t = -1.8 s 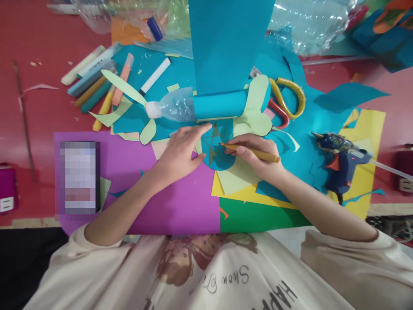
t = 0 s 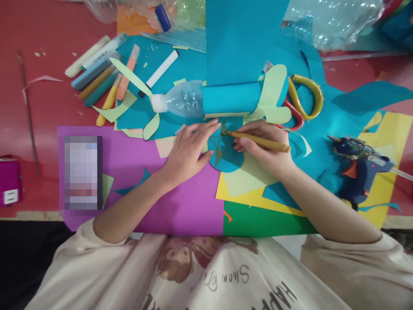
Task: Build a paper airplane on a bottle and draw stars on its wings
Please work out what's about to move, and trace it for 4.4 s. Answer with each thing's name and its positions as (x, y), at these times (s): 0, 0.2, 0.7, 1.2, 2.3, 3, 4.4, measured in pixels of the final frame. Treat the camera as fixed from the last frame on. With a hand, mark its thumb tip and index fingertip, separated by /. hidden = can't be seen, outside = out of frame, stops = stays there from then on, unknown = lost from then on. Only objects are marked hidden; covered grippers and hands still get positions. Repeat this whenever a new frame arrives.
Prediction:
mustard-yellow marker: (258, 141) (258, 142) (252, 144) (252, 151) (253, 151) (255, 147) (260, 148)
right hand: (236, 140)/(235, 137) (235, 140)/(235, 140) (231, 143)/(231, 144) (230, 149)/(231, 153) (231, 148)/(233, 154) (234, 143)/(233, 148) (234, 143)/(239, 153)

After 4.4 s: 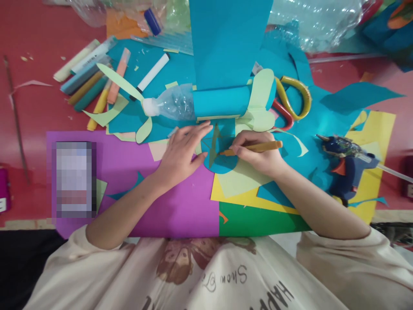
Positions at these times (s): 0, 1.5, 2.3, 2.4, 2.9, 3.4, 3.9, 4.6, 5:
right hand: (227, 145)/(232, 155) (231, 138)/(233, 141) (227, 145)/(232, 153) (226, 146)/(233, 155) (232, 134)/(233, 138) (228, 141)/(230, 143) (226, 147)/(231, 155) (226, 145)/(231, 153) (233, 135)/(236, 140)

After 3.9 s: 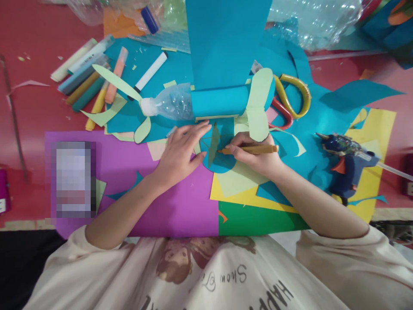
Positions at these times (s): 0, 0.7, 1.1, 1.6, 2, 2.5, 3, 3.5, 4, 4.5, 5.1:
mustard-yellow marker: (249, 150) (249, 149) (255, 142) (251, 145) (250, 149) (251, 147) (255, 141) (252, 145) (257, 145) (253, 144) (260, 144)
right hand: (225, 146)/(230, 154) (225, 144)/(230, 152) (232, 135)/(235, 139) (232, 140)/(231, 143) (228, 145)/(233, 153) (229, 141)/(232, 149) (236, 135)/(237, 142) (231, 141)/(234, 148) (235, 140)/(236, 148) (235, 138)/(233, 144) (239, 138)/(235, 145)

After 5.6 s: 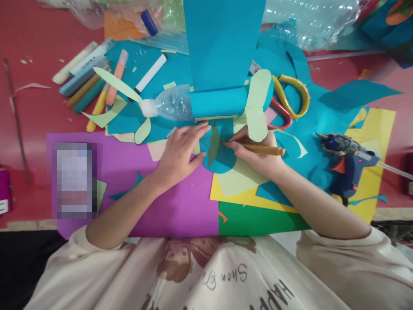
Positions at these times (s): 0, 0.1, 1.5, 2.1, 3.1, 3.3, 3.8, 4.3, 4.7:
mustard-yellow marker: (255, 148) (254, 148) (254, 148) (254, 148) (245, 147) (235, 149) (229, 148) stops
right hand: (230, 144)/(230, 146) (229, 144)/(229, 146) (231, 144)/(233, 149) (231, 144)/(236, 150) (228, 148)/(222, 143) (225, 152)/(217, 144) (220, 153)/(216, 146) stops

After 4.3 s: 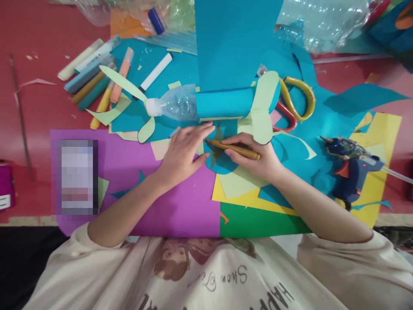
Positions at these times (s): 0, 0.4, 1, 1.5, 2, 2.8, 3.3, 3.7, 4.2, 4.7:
mustard-yellow marker: (234, 149) (234, 149) (236, 148) (237, 148) (238, 148) (240, 148) (240, 152) (242, 147) (244, 147) (241, 151)
right hand: (225, 152)/(221, 147) (225, 151)/(221, 147) (226, 150)/(222, 146) (228, 149)/(224, 147) (228, 150)/(225, 147) (229, 148)/(228, 145) (227, 152)/(227, 151) (228, 148)/(230, 145) (230, 147)/(232, 146) (228, 151)/(230, 151)

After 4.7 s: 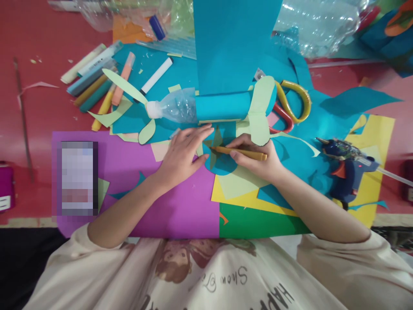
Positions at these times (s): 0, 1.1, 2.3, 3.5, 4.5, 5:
mustard-yellow marker: (239, 152) (243, 149) (242, 152) (255, 149) (250, 149) (249, 149)
left hand: (205, 153)/(214, 131) (205, 153)/(214, 131) (205, 153)/(214, 131) (218, 176)/(217, 176) (222, 178)/(222, 177) (222, 178)/(222, 178)

